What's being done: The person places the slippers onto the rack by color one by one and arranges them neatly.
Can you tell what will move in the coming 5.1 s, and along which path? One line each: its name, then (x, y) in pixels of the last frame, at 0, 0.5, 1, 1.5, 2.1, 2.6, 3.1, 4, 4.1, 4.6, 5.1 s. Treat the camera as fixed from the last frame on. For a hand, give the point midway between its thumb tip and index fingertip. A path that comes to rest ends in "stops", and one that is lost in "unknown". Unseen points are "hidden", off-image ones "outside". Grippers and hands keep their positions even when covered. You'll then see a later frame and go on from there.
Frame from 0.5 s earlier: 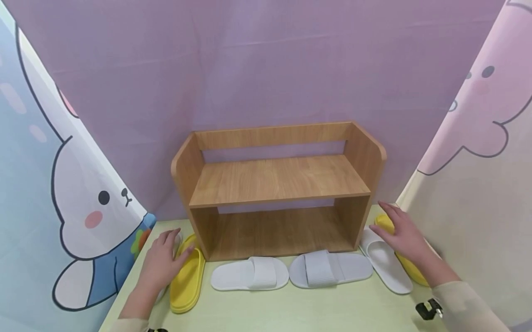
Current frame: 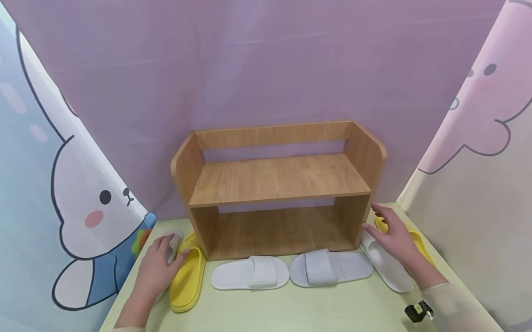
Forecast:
light grey slipper: (169, 255) (169, 255) (169, 255) (169, 255) (169, 255) (163, 253) (163, 250) (162, 230) (162, 227) (162, 219) (159, 208)
left hand: (179, 244) (172, 251) (164, 259) (159, 264) (155, 273) (154, 279) (150, 270) (149, 252) (150, 250) (151, 242) (148, 232)

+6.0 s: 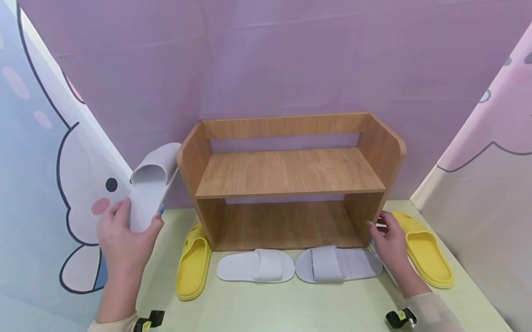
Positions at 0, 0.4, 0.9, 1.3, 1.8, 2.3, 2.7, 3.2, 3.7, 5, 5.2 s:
light grey slipper: (152, 184) (150, 176) (148, 168) (168, 161) (193, 158) (213, 160) (219, 165) (222, 171) stops
left hand: (142, 209) (138, 200) (135, 194) (153, 187) (178, 181) (199, 181) (206, 183) (212, 188) (215, 189) (220, 186) (221, 186)

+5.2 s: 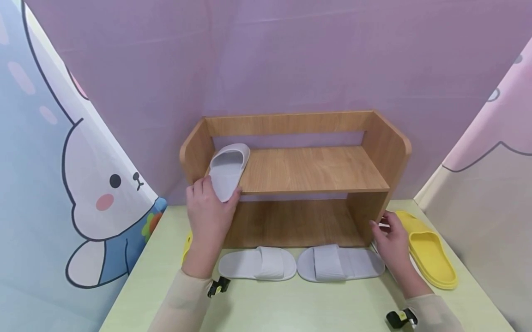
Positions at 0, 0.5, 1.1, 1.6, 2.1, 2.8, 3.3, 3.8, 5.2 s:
left hand: (223, 184) (223, 187) (207, 200) (198, 209) (202, 213) (204, 215) (205, 217) stops
right hand: (372, 218) (372, 218) (373, 218) (372, 218) (373, 217) (372, 217) (372, 217) (372, 217) (353, 256)

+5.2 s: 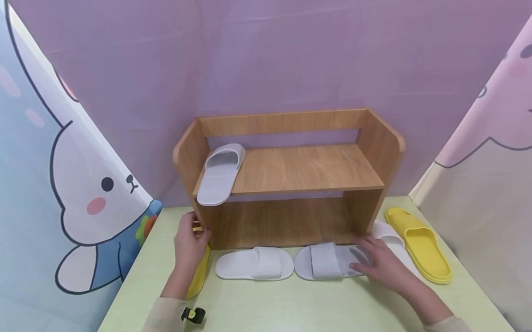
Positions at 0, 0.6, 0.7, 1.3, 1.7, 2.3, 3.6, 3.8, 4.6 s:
light grey slipper: (337, 261) (337, 261) (337, 261) (337, 261) (336, 262) (336, 263) (334, 264) (334, 263) (333, 240)
right hand: (350, 254) (348, 262) (347, 263) (348, 264) (349, 264) (351, 266) (355, 265) (355, 262) (356, 245)

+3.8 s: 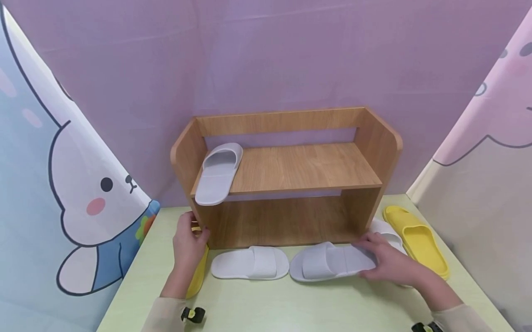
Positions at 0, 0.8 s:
light grey slipper: (332, 262) (331, 239)
right hand: (354, 260) (354, 243)

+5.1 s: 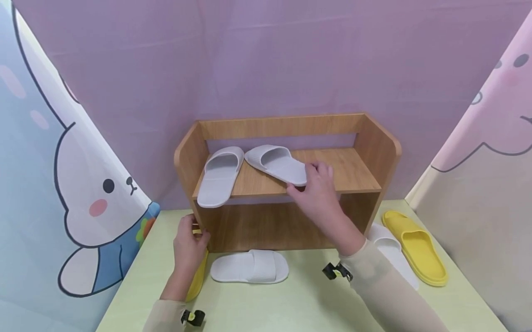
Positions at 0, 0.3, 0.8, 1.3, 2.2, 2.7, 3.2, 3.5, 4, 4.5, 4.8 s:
light grey slipper: (277, 164) (275, 166) (272, 170) (268, 172) (256, 173) stops
right hand: (295, 175) (289, 178) (285, 186) (277, 192) (259, 196) (256, 198) (256, 198) (256, 198) (257, 198) (263, 198) (272, 202)

